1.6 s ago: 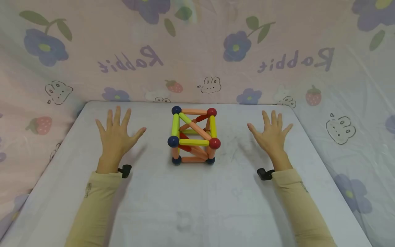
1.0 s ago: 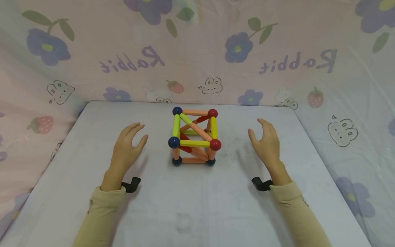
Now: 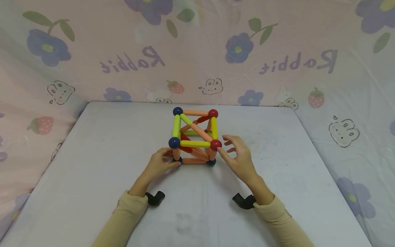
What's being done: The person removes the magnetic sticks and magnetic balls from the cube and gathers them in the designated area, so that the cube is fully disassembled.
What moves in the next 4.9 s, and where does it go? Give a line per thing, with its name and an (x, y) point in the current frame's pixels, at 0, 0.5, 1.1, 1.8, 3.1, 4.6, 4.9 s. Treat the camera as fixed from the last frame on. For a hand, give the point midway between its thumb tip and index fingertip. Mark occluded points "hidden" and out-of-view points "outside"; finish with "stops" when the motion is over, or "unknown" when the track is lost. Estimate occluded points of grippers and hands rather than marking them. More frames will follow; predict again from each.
right hand: (221, 144) (213, 144) (212, 144) stops

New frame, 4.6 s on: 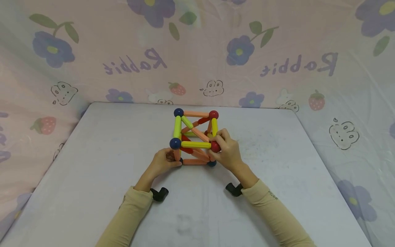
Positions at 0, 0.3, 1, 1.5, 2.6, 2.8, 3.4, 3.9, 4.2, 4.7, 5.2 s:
red magnetic ball: (216, 147) (216, 147) (216, 148) (216, 149) (233, 139) (234, 135) (232, 129) (227, 128) stops
left hand: (181, 160) (181, 160) (181, 160) (181, 160) (181, 160) (181, 160) (181, 160) (180, 160) (180, 159) (177, 146) (178, 146)
right hand: (211, 144) (211, 145) (212, 147) (212, 147) (225, 138) (227, 134) (232, 129) stops

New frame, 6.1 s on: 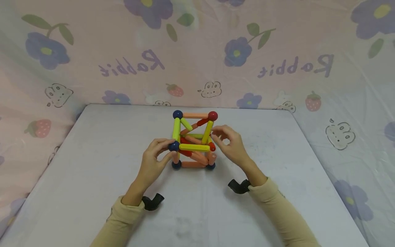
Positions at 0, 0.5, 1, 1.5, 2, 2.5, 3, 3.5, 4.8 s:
magnetic stick-and-ball cube: (194, 141) (188, 142) (186, 144) (186, 144) (186, 144) (186, 144) (186, 144) (186, 144) hidden
long yellow magnetic stick: (194, 148) (184, 149) (194, 149) (205, 149) (221, 154) (222, 153) (219, 151) stops
long orange magnetic stick: (212, 159) (212, 159) (212, 159) (212, 159) (212, 159) (212, 159) (212, 159) (212, 159) (203, 163)
left hand: (177, 148) (169, 151) (166, 153) stops
right hand: (213, 135) (176, 151) (177, 153) (198, 146) (217, 146) (222, 146) (219, 144) (220, 145) (204, 168)

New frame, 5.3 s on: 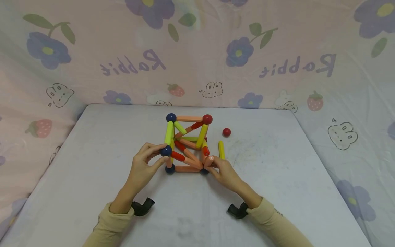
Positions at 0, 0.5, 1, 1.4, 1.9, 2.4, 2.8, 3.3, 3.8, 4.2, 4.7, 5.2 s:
long orange magnetic stick: (209, 162) (215, 155) (224, 151) (227, 150) (226, 151) (226, 151) stops
short red magnetic stick: (206, 151) (206, 151) (206, 151) (206, 151) (206, 151) (206, 151) (206, 151) (206, 151) (206, 151) (205, 154) (209, 162) (219, 178)
right hand: (207, 169) (212, 162) (224, 156) (229, 152) (228, 152) (229, 152) (225, 153) (214, 152) (208, 147) (207, 149) (210, 159) (218, 175)

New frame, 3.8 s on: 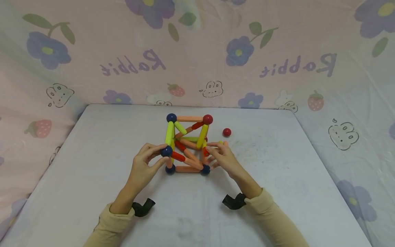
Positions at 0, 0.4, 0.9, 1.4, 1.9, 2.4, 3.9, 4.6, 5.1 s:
short red magnetic stick: (206, 152) (206, 154) (210, 162) (219, 178) (225, 185) stops
long yellow magnetic stick: (205, 145) (205, 145) (205, 145) (205, 145) (205, 145) (205, 145) (206, 146) (212, 146) (221, 145)
right hand: (208, 147) (207, 149) (210, 159) (219, 175) (224, 183) (224, 185) (207, 140) (209, 141) (221, 137)

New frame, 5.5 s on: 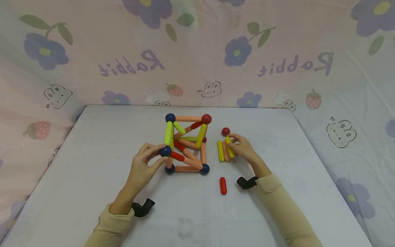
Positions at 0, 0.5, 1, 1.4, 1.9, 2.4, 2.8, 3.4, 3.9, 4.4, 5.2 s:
long yellow magnetic stick: (201, 136) (201, 136) (201, 136) (201, 136) (201, 136) (202, 137) (207, 137) (213, 134) (222, 136) (232, 142) (235, 151)
right hand: (230, 141) (231, 144) (231, 142) (220, 139) (210, 128) (209, 125) (210, 127) (213, 127) (222, 130) (232, 137) (236, 144)

